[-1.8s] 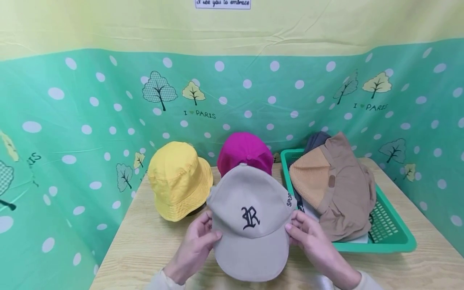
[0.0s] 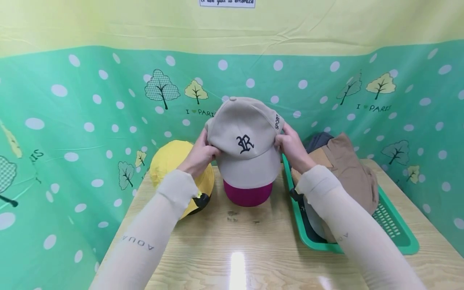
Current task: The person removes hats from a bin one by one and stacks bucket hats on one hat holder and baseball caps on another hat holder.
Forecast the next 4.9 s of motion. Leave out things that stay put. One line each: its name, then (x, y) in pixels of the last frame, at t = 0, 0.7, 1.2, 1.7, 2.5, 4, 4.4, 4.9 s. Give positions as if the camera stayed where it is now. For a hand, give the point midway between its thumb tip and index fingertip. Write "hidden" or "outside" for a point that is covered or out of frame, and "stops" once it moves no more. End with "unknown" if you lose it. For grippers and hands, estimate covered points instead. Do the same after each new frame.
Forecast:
gray baseball cap with black R logo: (246, 140) (244, 150) (243, 157) (245, 166) (246, 169) stops
left hand: (216, 139) (215, 150) (216, 164) (219, 176) (228, 182) (237, 202) (242, 204) (261, 204)
right hand: (272, 130) (272, 155) (270, 159) (271, 169) (271, 177) (255, 217) (272, 215) (303, 203)

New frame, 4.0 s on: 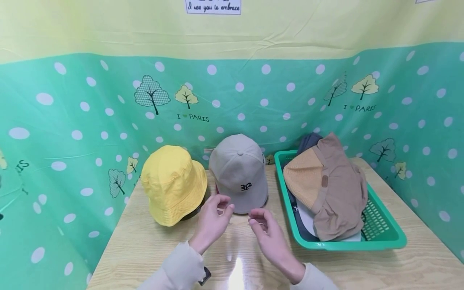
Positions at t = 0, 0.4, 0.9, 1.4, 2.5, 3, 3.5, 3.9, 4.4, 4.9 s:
tan bucket hat with woven crown: (328, 185) (328, 185) (328, 185) (328, 185) (329, 185) (331, 184) (333, 183) (331, 175) (327, 173) (311, 177)
left hand: (230, 204) (234, 206) (253, 205) (278, 210) (291, 217) (291, 217) (291, 217) (289, 215) (292, 193) (296, 171)
right hand: (248, 218) (264, 215) (294, 202) (325, 181) (356, 174) unknown

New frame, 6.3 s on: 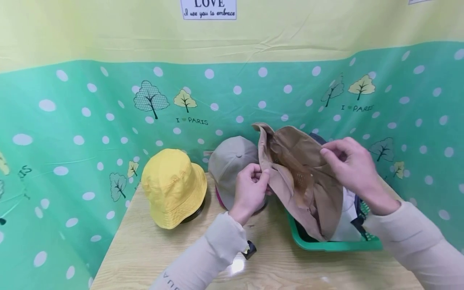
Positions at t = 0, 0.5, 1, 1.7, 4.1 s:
tan bucket hat with woven crown: (300, 179) (310, 179) (309, 182) (311, 168) (314, 183)
left hand: (266, 174) (253, 181) (245, 187) (245, 178) (253, 191)
right hand: (322, 151) (366, 149) (372, 157) (384, 149) (370, 165)

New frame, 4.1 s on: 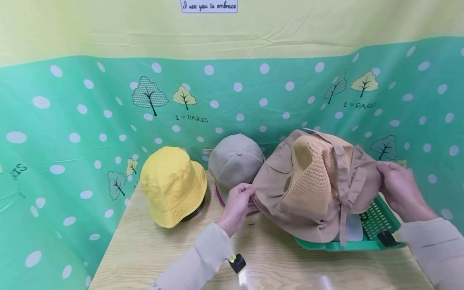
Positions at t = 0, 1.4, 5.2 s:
tan bucket hat with woven crown: (316, 182) (227, 183) (167, 198)
left hand: (254, 190) (169, 180) (128, 211)
right hand: (374, 164) (280, 163) (207, 197)

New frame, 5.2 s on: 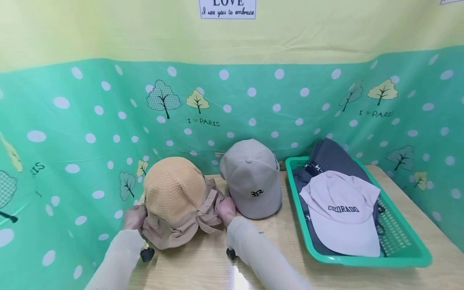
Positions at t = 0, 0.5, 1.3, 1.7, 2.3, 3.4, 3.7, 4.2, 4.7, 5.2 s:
left hand: (138, 212) (132, 211) (131, 197) (147, 196) (184, 196) (260, 211) (282, 220) (303, 231) (307, 237) (307, 238)
right hand: (216, 201) (213, 206) (232, 228) (245, 225) (278, 210) (345, 180) (353, 178) (352, 184) (349, 190) (351, 188)

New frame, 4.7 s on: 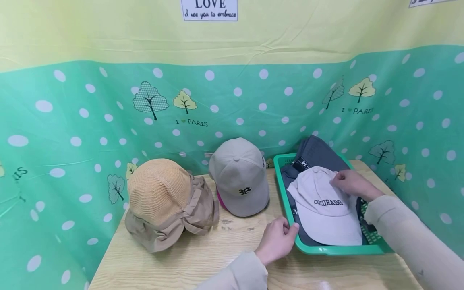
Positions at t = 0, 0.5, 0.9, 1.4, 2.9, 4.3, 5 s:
white COLORADO baseball cap: (327, 204) (327, 203) (328, 200) (326, 194) (305, 206) (281, 184) (244, 136)
left hand: (294, 231) (294, 231) (293, 231) (293, 231) (277, 213) (248, 193) (212, 140)
right hand: (334, 184) (335, 182) (337, 176) (335, 169) (319, 177) (314, 178) (278, 129)

